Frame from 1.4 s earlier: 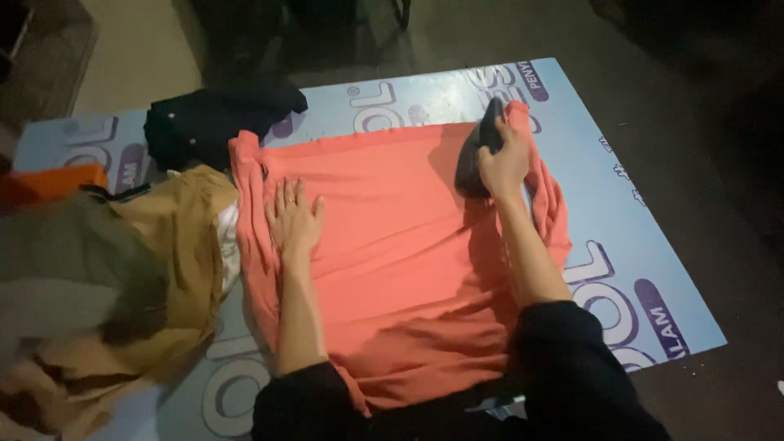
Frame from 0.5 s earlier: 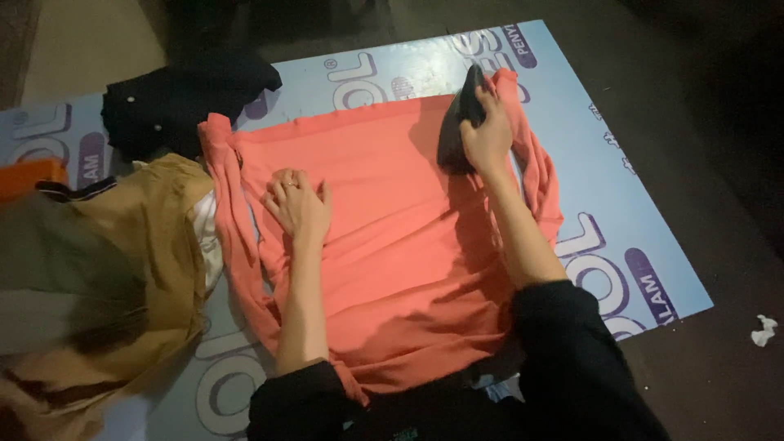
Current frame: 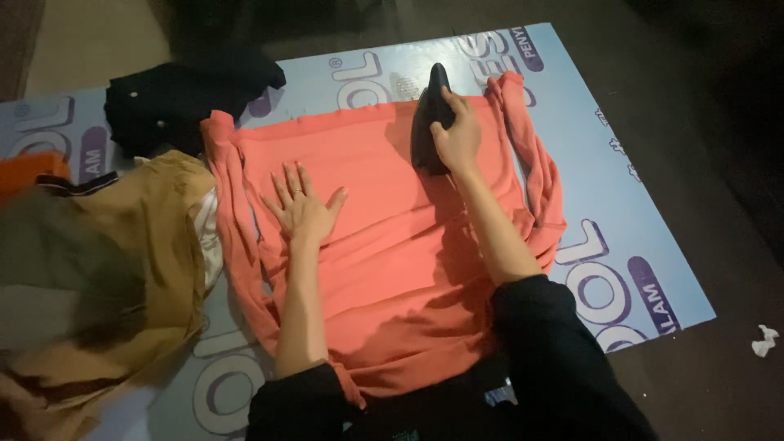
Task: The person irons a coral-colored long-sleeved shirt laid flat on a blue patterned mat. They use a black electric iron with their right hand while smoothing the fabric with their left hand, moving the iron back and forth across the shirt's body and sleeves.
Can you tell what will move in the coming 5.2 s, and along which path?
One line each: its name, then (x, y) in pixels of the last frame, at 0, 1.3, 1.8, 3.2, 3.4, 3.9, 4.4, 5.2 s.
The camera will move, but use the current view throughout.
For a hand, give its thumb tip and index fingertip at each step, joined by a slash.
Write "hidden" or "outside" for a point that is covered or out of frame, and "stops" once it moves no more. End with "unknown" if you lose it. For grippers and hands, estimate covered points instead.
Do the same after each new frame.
black electric iron: (432, 120) (378, 165) (363, 144) (345, 150) (342, 144) (363, 164) (371, 172) (403, 176)
left hand: (344, 189)/(299, 168) (324, 182)/(298, 163) (320, 181)/(300, 163) (310, 184)/(296, 164) stops
right hand: (436, 125)/(440, 88) (383, 173)/(379, 134) (366, 152)/(365, 114) (350, 157)/(342, 121) (344, 152)/(340, 115) (367, 170)/(360, 138) (375, 181)/(368, 148) (408, 185)/(403, 153)

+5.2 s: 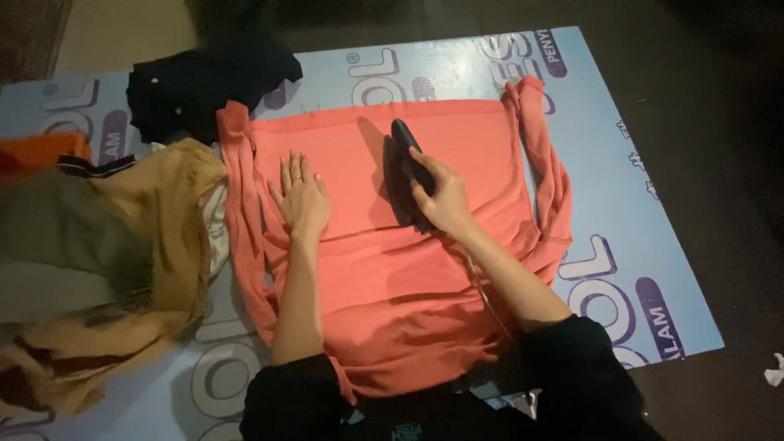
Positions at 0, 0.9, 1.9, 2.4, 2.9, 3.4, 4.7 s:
black electric iron: (407, 175) (451, 152) (447, 160) (489, 140) (491, 128) (487, 170) (422, 144)
right hand: (412, 185)/(409, 153) (453, 152)/(459, 122) (451, 165)/(453, 133) (491, 138)/(497, 106) (497, 126)/(506, 94) (490, 176)/(496, 142) (427, 145)/(430, 109)

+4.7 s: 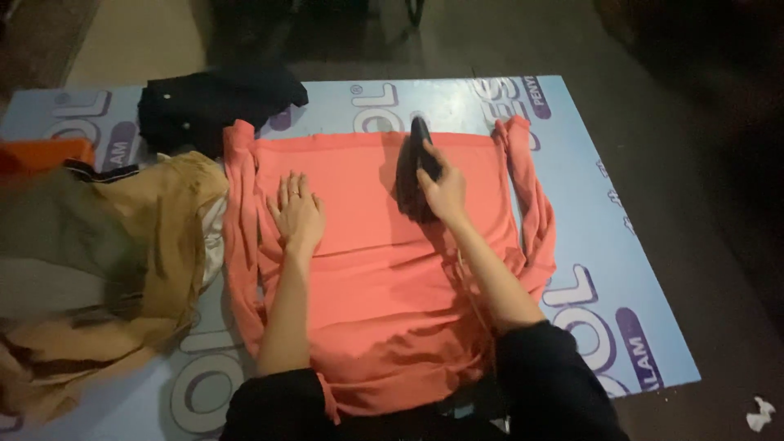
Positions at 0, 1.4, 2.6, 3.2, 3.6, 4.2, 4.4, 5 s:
black electric iron: (416, 170) (408, 155) (420, 201) (417, 194) (426, 160) (446, 162) (449, 163) (473, 159)
right hand: (421, 172)/(425, 139) (411, 154)/(416, 125) (424, 204)/(426, 176) (421, 195)/(423, 166) (426, 159)/(432, 131) (450, 159)/(457, 133) (452, 161)/(459, 133) (476, 157)/(484, 131)

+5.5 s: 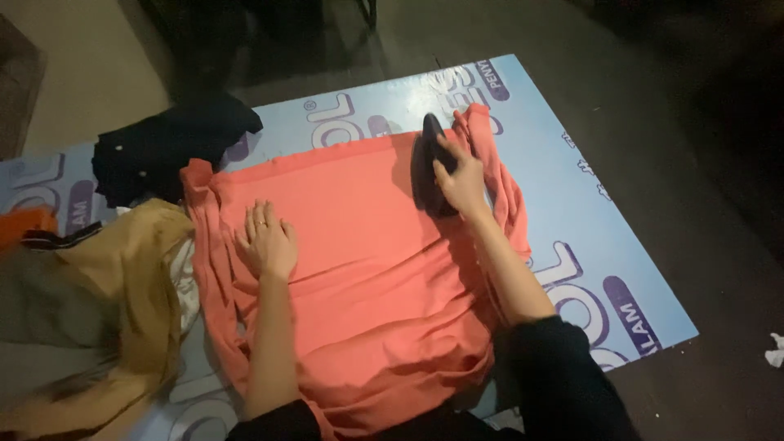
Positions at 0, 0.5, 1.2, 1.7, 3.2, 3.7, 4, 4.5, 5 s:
black electric iron: (431, 167) (418, 195) (392, 199) (368, 176) (337, 183) (364, 188) (367, 165) (399, 188) (407, 185)
right hand: (437, 162)/(437, 134) (419, 196)/(419, 169) (399, 200)/(395, 173) (372, 174)/(368, 147) (341, 182)/(334, 153) (368, 189)/(362, 162) (372, 163)/(367, 136) (404, 189)/(401, 162) (410, 185)/(408, 158)

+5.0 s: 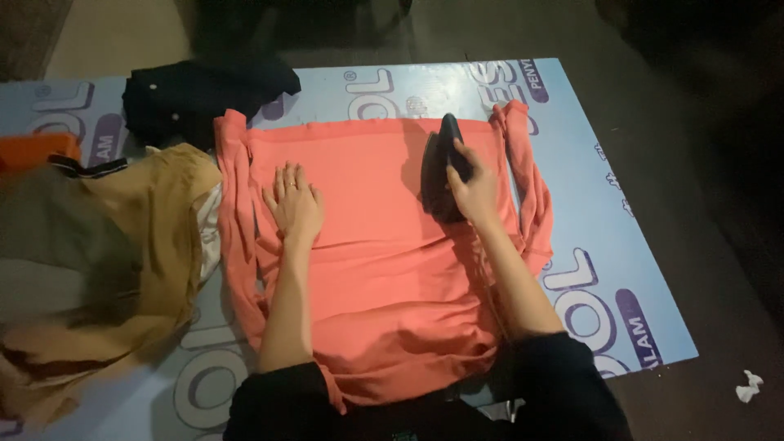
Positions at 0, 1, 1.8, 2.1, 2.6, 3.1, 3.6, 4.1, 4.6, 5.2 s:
black electric iron: (446, 169) (445, 184) (426, 160) (427, 192) (426, 152) (454, 181) (466, 175) (476, 150) (466, 191) (457, 148)
right hand: (448, 169)/(451, 142) (446, 188)/(452, 158) (432, 159)/(434, 131) (435, 195)/(435, 166) (429, 151)/(432, 123) (460, 180)/(463, 156) (471, 175)/(478, 146) (479, 144)/(487, 116) (472, 195)/(476, 165) (461, 146)/(470, 118)

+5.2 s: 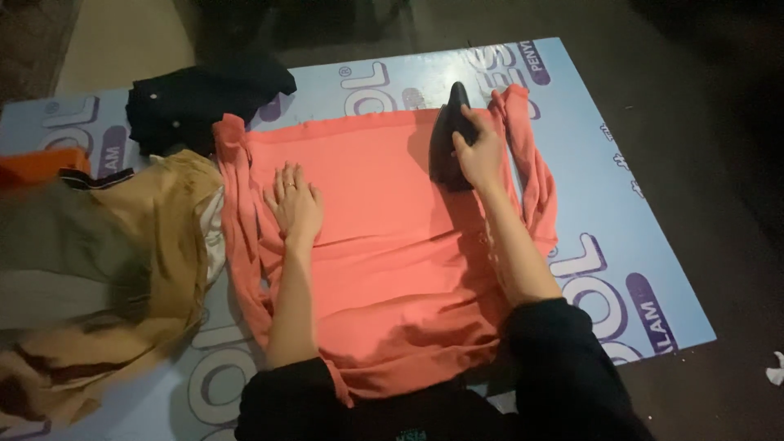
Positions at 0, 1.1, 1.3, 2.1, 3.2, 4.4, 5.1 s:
black electric iron: (452, 137) (408, 189) (401, 174) (418, 186) (464, 132) (472, 164) (473, 135)
right hand: (457, 135)/(463, 106) (414, 194)/(414, 161) (409, 175)/(406, 144) (425, 191)/(423, 162) (464, 127)/(471, 98) (477, 163)/(482, 133) (479, 129)/(487, 100)

